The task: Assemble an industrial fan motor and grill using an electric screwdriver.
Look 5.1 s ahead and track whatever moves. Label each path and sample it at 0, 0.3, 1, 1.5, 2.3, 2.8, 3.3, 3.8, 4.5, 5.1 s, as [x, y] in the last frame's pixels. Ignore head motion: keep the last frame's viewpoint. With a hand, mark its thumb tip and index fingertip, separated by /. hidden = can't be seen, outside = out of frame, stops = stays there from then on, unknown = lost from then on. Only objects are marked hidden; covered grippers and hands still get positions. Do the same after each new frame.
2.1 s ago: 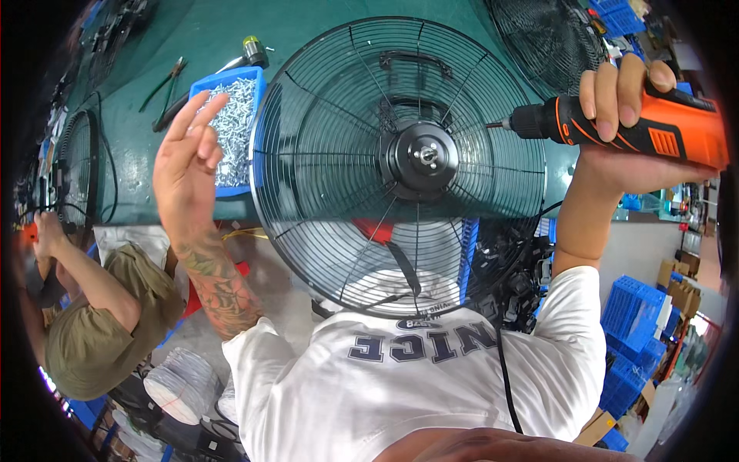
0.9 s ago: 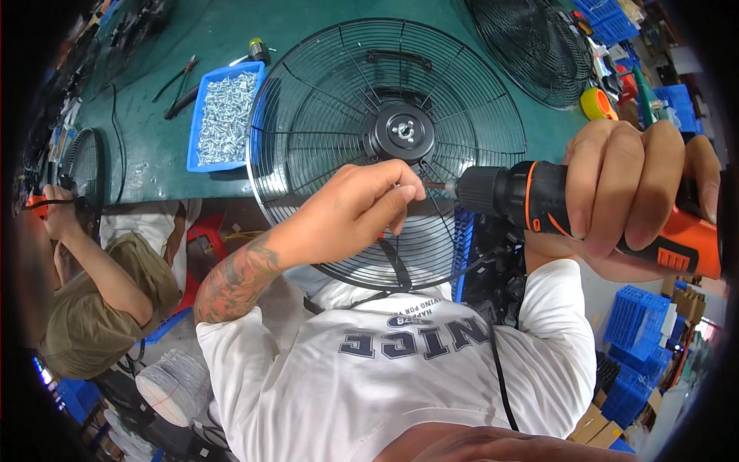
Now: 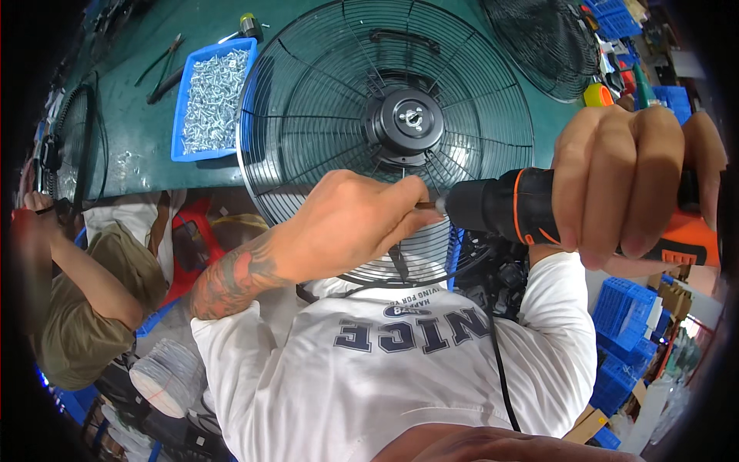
orange and black electric screwdriver: [589, 208] [556, 81] [451, 13] [453, 21] [443, 15] [591, 127] [551, 181] [512, 141] [449, 119] [432, 114]
left hand: [421, 222]/[414, 205] [315, 125]/[284, 70] [254, 97]/[253, 80] [253, 97]/[253, 79] [178, 95]/[196, 79] [387, 182]/[382, 177] [398, 198]/[393, 188] [371, 172]/[362, 129] [226, 80]/[266, 60] [270, 87]/[297, 84]
right hand: [709, 285]/[703, 221] [714, 159]/outside [600, 27]/outside [589, 81]/outside [573, 12]/outside [721, 202]/[689, 90] [652, 259]/[647, 169] [676, 223]/[534, 77] [511, 131]/[437, 123] [473, 123]/[401, 107]

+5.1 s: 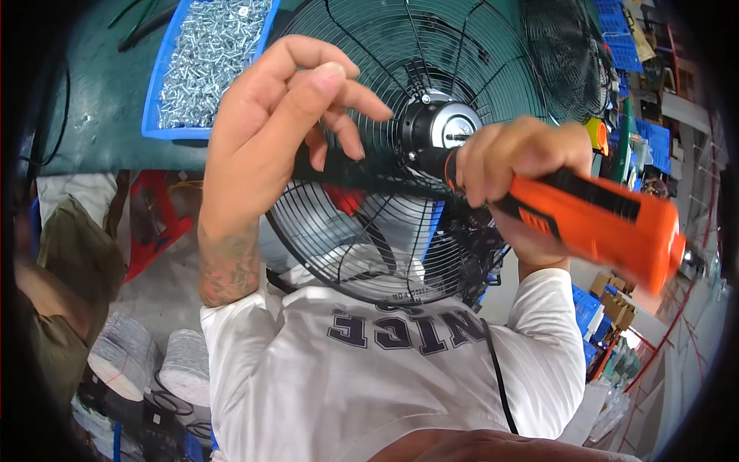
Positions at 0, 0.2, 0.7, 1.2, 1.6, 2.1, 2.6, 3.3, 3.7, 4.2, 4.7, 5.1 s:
orange and black electric screwdriver: [560, 206] [561, 194] [618, 287] [606, 301] [608, 227] [585, 222] [578, 208] [611, 148] [617, 137] [629, 145] [635, 152] [636, 151]
black wire fan grill with motor: [425, 139] [425, 139] [425, 139] [425, 139] [425, 139] [440, 144] [442, 145] [463, 149] [483, 151] [499, 162] [515, 167] [532, 173]
left hand: [333, 66]/[358, 67] [370, 102]/[375, 98] [427, 214]/[433, 199] [434, 234]/[447, 219] [273, 79]/[235, 41] [260, 68]/[261, 41] [260, 61]/[262, 34] [258, 58]/[257, 36] [244, 52]/[246, 30] stops
right hand: [595, 237]/[523, 174] [619, 233]/[535, 163] [668, 347]/[682, 307] [647, 333]/[653, 311] [638, 304]/[628, 208] [642, 259]/[591, 167] [633, 261]/[576, 172] [663, 198]/[627, 123] [663, 160]/[629, 110] [660, 171]/[589, 119] [663, 181]/[587, 134] [664, 183]/[591, 126]

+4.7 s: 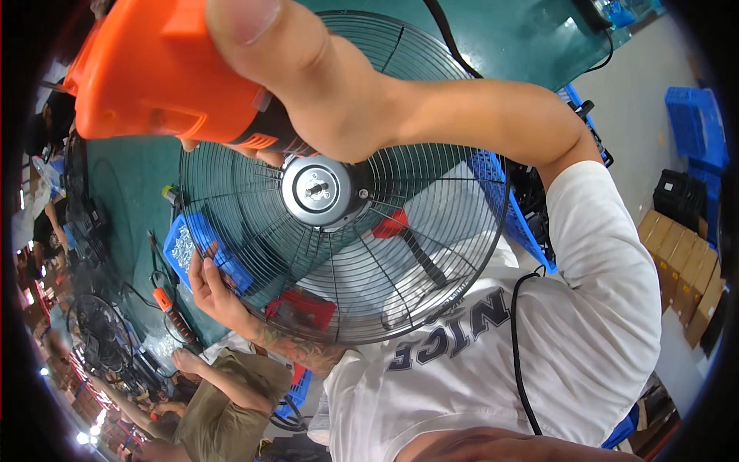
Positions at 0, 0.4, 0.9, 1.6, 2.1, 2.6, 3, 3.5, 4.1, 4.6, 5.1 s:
orange and black electric screwdriver: [214, 92] [217, 80] [215, 88] [222, 102] [260, 91] outside [555, 66] [516, 49] [500, 34] [493, 32] [492, 28]
black wire fan grill with motor: [329, 188] [331, 186] [330, 188] [311, 225] [283, 242] [246, 242] [107, 233] [114, 201] [117, 186] [108, 192] [106, 195]
left hand: [206, 263]/[197, 249] [206, 263]/[197, 249] [205, 265]/[197, 251] [210, 257]/[206, 244] [259, 267]/[269, 236] [253, 275]/[253, 245] [148, 266]/[149, 247] [143, 232]/[143, 218] [137, 224]/[138, 213] [129, 228]/[133, 218] [117, 242]/[126, 237]
right hand: outside/[243, 146] outside/[231, 138] outside/[213, 138] outside/[209, 136] outside/[233, 65] unknown

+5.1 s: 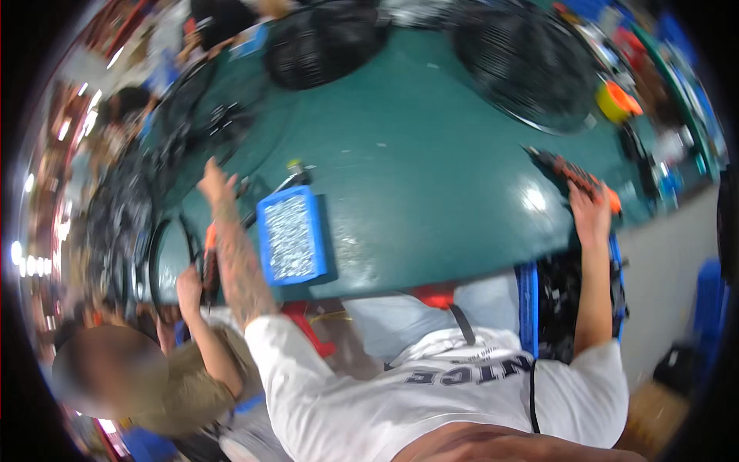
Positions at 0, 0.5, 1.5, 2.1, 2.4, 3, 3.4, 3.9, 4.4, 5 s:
black fan motor with handle: hidden hidden [556, 298] [520, 304] [456, 258] [438, 231] stops
left hand: [209, 162]/[216, 166] [454, 252]/[448, 220] [475, 251]/[477, 246] [491, 337]/[496, 275] [452, 293]/[421, 244] [449, 274]/[408, 228] [450, 275]/[406, 229] stops
right hand: [603, 181]/[583, 175] [632, 228]/[617, 227] [558, 294]/[556, 300] [549, 292]/[550, 289] [432, 187]/[429, 195] [445, 262]/[435, 199] [446, 263]/[434, 204] [443, 262]/[436, 203] [443, 262]/[437, 204] [513, 43]/[519, 33]

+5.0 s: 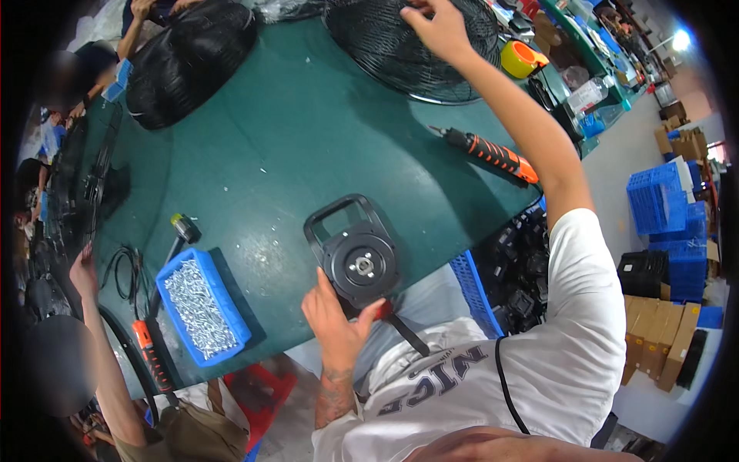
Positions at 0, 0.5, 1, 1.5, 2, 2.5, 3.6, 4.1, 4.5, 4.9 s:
orange and black electric screwdriver: [493, 154] [493, 154] [493, 154] [493, 154] [493, 154] [493, 154] [482, 130] [481, 131] [483, 130] [492, 129]
black wire fan grill: [410, 37] [409, 33] outside [351, 277] [361, 265] stops
left hand: [380, 301]/[316, 272] [382, 303]/[307, 277] [351, 306]/[280, 274] [236, 387]/[252, 332] [250, 378]/[286, 334] [255, 385]/[280, 336] [213, 326]/[201, 317] [186, 328]/[187, 323] [179, 326]/[182, 310] [175, 320]/[185, 303]
right hand: [401, 15]/[408, 3] outside outside [557, 137]/[457, 123] [467, 141]/[408, 144] [488, 148]/[461, 156] [538, 138]/[516, 139] [536, 137]/[514, 138] [536, 137]/[514, 139] [549, 138]/[528, 133]

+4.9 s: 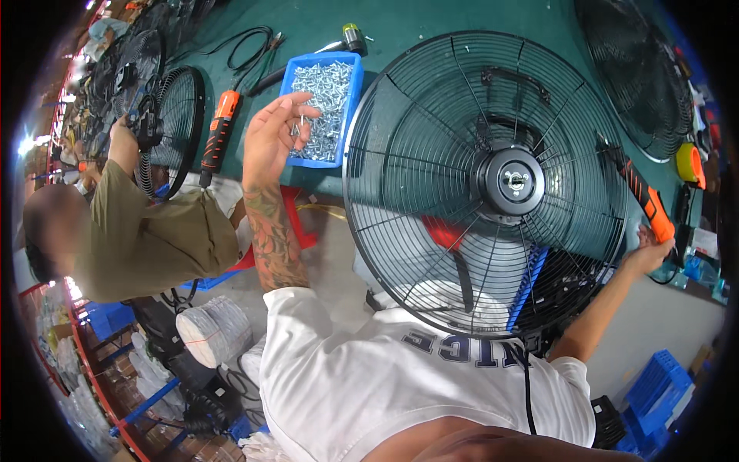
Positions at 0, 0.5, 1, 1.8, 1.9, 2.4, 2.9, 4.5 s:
orange and black electric screwdriver: [642, 192] [676, 201] [679, 198] [708, 273] [704, 292] [655, 333] [651, 317] [642, 116]
small bunch of silver screws: [296, 125] [298, 124] [290, 124] [329, 116] [394, 163] [524, 253] [524, 246] hidden
left hand: [286, 101]/[307, 95] [293, 103]/[311, 93] [293, 102]/[302, 90] [345, 117]/[345, 116] [423, 166]/[421, 160] [522, 259]/[533, 247] [522, 251]/[532, 240] [360, 101]/[362, 96]
right hand: [672, 242]/[661, 223] [695, 193]/[698, 192] [682, 173]/[686, 170] unknown

